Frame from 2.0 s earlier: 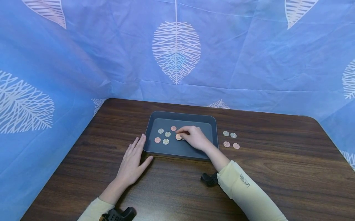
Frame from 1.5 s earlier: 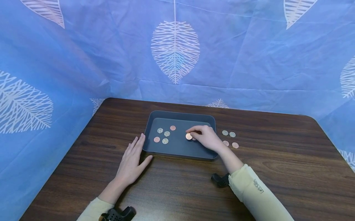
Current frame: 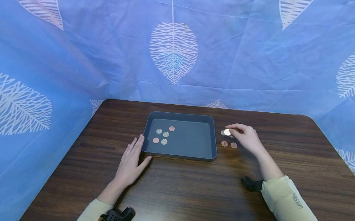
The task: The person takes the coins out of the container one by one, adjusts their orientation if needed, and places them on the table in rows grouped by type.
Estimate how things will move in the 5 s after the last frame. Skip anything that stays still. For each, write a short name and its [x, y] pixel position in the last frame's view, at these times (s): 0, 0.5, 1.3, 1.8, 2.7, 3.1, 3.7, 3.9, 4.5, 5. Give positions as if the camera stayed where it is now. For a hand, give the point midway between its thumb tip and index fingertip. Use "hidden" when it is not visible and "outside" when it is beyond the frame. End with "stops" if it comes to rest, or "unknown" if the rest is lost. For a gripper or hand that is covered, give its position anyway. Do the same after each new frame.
copper coin: [227, 132] [239, 137] [244, 144] stops
right hand: [232, 129] [242, 133] [248, 140] [248, 142] [247, 142] [248, 138] [231, 131] [223, 129] [194, 130] [176, 135]

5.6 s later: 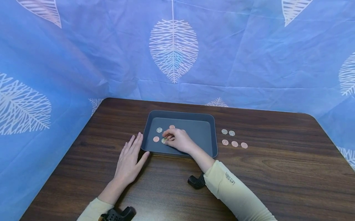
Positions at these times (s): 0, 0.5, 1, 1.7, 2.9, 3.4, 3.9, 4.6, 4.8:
silver coin: [164, 141] [166, 143] [166, 142] [202, 132] [239, 132] stops
right hand: [168, 140] [167, 144] [170, 141] [205, 130] [243, 129] [245, 132] stops

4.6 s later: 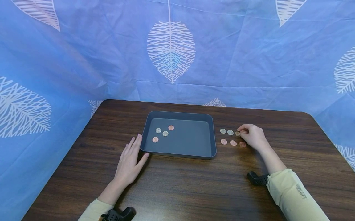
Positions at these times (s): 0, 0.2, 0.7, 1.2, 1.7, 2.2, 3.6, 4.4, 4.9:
right hand: [244, 132] [244, 132] [239, 121] [210, 120] [185, 123] [171, 128] [169, 135] [169, 136] [172, 133]

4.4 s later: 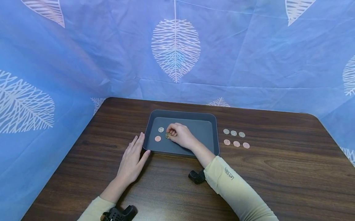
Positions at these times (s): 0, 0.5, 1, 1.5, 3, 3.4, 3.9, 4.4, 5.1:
silver coin: [168, 136] [170, 134] [194, 126] [213, 124] [250, 133] stops
right hand: [172, 135] [175, 132] [199, 124] [218, 121] [256, 129] [256, 132] stops

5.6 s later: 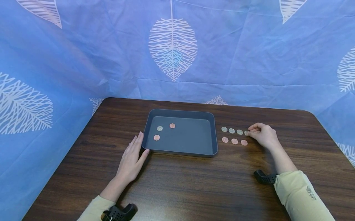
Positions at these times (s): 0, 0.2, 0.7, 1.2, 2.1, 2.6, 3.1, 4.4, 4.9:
right hand: [252, 131] [252, 131] [252, 128] [230, 120] [186, 125] [168, 129] [160, 133] [161, 138] [162, 133]

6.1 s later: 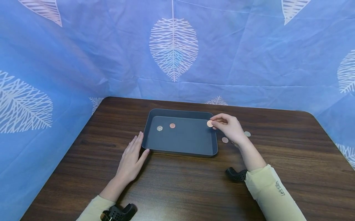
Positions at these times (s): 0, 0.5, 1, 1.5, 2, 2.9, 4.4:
copper coin: [210, 123] [233, 127] [248, 135] [252, 142] [253, 143] [253, 143] hidden
right hand: [215, 121] [238, 125] [253, 132] [256, 138] [256, 141] [256, 141] [240, 129]

